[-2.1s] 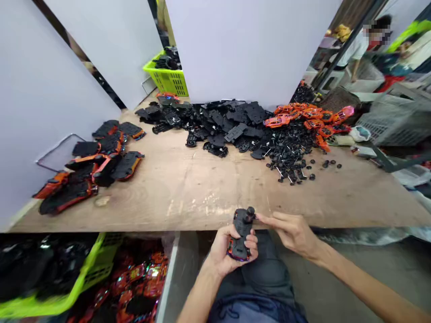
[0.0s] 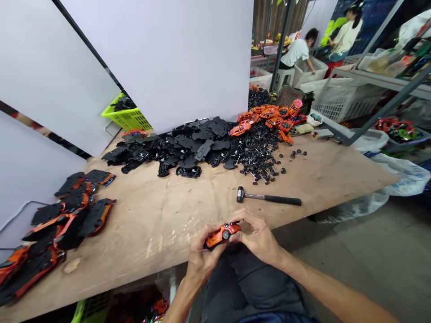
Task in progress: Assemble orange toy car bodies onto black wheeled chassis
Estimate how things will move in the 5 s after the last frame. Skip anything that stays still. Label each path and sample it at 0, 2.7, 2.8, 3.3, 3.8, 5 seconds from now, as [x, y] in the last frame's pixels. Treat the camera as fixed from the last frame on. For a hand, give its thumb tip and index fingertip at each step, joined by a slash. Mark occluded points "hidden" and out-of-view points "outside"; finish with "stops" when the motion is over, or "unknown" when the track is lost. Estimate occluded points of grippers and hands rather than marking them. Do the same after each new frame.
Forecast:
black toy car chassis: hidden hidden [195, 163] [201, 193] [200, 222] [199, 224]
orange toy car body: hidden [279, 132] [280, 132] [223, 187] [223, 187] [211, 184]
metal axle with black wheels: hidden hidden hidden hidden [239, 169] [189, 227]
left hand: [228, 239]/[223, 230] [203, 154]/[201, 149] [199, 150]/[199, 149] [202, 199]/[197, 189] [188, 213]/[188, 216] [181, 215]/[191, 222]

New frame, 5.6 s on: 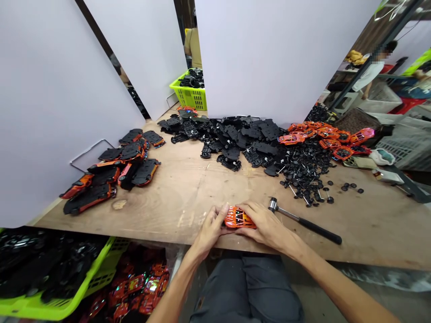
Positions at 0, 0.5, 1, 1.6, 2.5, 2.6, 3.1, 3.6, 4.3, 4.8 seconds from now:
black toy car chassis: [237, 225] [237, 220] [236, 227] [233, 223] [260, 227] [262, 226] [266, 226] [258, 229] [257, 246] [256, 259]
orange toy car body: [240, 217] [256, 208] [238, 220] [234, 218] [258, 233] [260, 232] [262, 230] [255, 233] [268, 235] [254, 262]
left hand: [228, 204]/[228, 213] [237, 217]/[223, 216] unknown
right hand: [238, 228]/[233, 209] [250, 220]/[249, 198] [236, 230]/[232, 214] [230, 237]/[231, 211] [267, 234]/[266, 227] [266, 234]/[265, 227] [269, 231]/[272, 220] [271, 236]/[263, 228] [271, 237]/[269, 232] [294, 223]/[292, 222]

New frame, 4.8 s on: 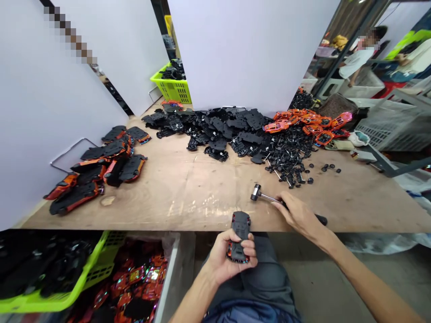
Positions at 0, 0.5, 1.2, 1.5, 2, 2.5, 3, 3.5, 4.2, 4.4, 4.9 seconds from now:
small black-handled mallet: [288, 205] [278, 216] [285, 214] [290, 202] stops
black toy car chassis: [240, 237] [237, 237] [237, 236] [240, 248] [243, 210] [242, 210] [241, 216] [243, 218] [150, 167] [115, 148] [148, 142]
orange toy car body: [239, 240] [236, 242] [236, 240] [242, 251] [242, 205] [242, 205] [241, 211] [243, 213] [149, 170] [149, 163] [150, 147]
black toy car chassis: hidden hidden hidden [216, 154] [216, 154] [216, 154] [216, 154] [216, 154] [216, 154] [216, 154] [216, 166]
left hand: [239, 242]/[249, 238] [236, 238]/[247, 232] [235, 235]/[246, 230] [247, 238]/[252, 240] [240, 214]/[239, 201] [241, 211]/[240, 201] [238, 219]/[238, 210] [245, 224]/[241, 213] [149, 162]/[150, 168] [123, 143]/[115, 141] [209, 154]/[206, 159]
right hand: [275, 203]/[274, 203] [270, 219]/[250, 212] [274, 214]/[259, 206] [280, 203]/[275, 193] [255, 212]/[255, 204] [254, 206]/[256, 200] [259, 214]/[257, 209] [259, 218]/[252, 208] [256, 194]/[253, 189] [255, 185]/[252, 183] [217, 170]/[220, 161]

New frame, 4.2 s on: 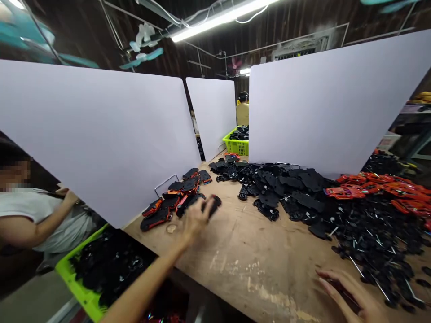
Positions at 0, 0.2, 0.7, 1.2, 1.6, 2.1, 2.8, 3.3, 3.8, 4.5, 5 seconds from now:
black toy car chassis: [211, 206] [193, 185] [213, 185] stops
orange toy car body: [209, 209] [210, 203] [213, 189] stops
black toy car chassis: [267, 209] [267, 209] [268, 222] [283, 243] [282, 239] [286, 229] [277, 264] [291, 269] [285, 265] [278, 279] [281, 290]
orange toy car body: [345, 192] [345, 192] [345, 192] [345, 192] [356, 195] [363, 199] [363, 199] [363, 199] [360, 186] [299, 248] [281, 279]
black toy car chassis: hidden hidden [267, 206] [268, 221] [276, 203] [276, 200] hidden hidden hidden hidden hidden
metal axle with black wheels: hidden hidden hidden hidden hidden [346, 232] [310, 262] [293, 261] [274, 261] hidden hidden
left hand: [213, 203]/[211, 208] [200, 183]/[196, 180] [261, 207]/[257, 211] [278, 230]/[273, 229] [281, 225]/[278, 220] [286, 217]/[293, 217] [267, 250]/[261, 254] [291, 260]/[277, 257] [280, 255]/[269, 256] [274, 268]/[261, 267] unknown
right hand: [324, 285]/[319, 275] [323, 271]/[317, 264] [269, 228]/[272, 218] [343, 195]/[339, 180] [348, 199]/[351, 189] [343, 222]/[339, 221] [308, 264]/[302, 250] [288, 282]/[288, 237] [356, 195]/[358, 178] [307, 257]/[295, 230] [283, 300]/[282, 274]

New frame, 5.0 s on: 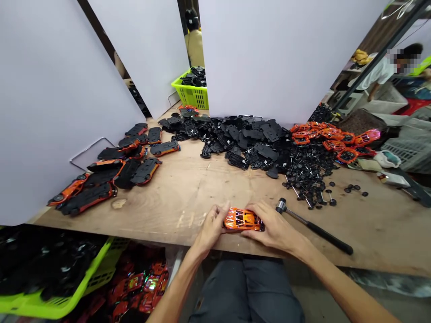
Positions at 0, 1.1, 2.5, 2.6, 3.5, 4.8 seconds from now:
black toy car chassis: [242, 227] [243, 228] [260, 224] [260, 224] [263, 229] [268, 226]
orange toy car body: [242, 220] [244, 221] [260, 229] [260, 229] [263, 234] [269, 230]
right hand: [244, 233]/[244, 216] [242, 234]/[244, 217] [267, 233]/[266, 224] [268, 231]/[265, 224] [268, 229]/[268, 227] [269, 231]/[272, 223]

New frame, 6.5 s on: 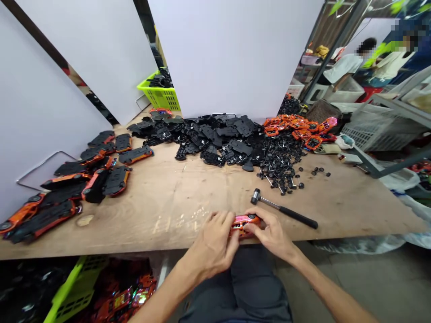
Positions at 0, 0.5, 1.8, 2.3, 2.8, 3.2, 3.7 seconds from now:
small black-handled mallet: [283, 210] [286, 215] [286, 224] [283, 202] stops
black toy car chassis: [233, 244] [234, 260] [230, 250] [221, 232] [232, 226] [229, 225] [221, 226]
orange toy car body: [244, 223] [231, 266] [230, 256] [223, 224] [232, 220] [230, 220] [227, 217]
left hand: [238, 232]/[240, 226] [236, 264]/[245, 260] [232, 252]/[241, 247] [230, 233]/[226, 217] [239, 229]/[237, 216] [236, 231]/[231, 218] [228, 223]/[229, 218]
right hand: [244, 224]/[243, 220] [271, 207]/[273, 208] [267, 223]/[252, 214] [241, 243]/[245, 227] [243, 223]/[242, 217] [243, 225]/[243, 215] [237, 230]/[238, 202]

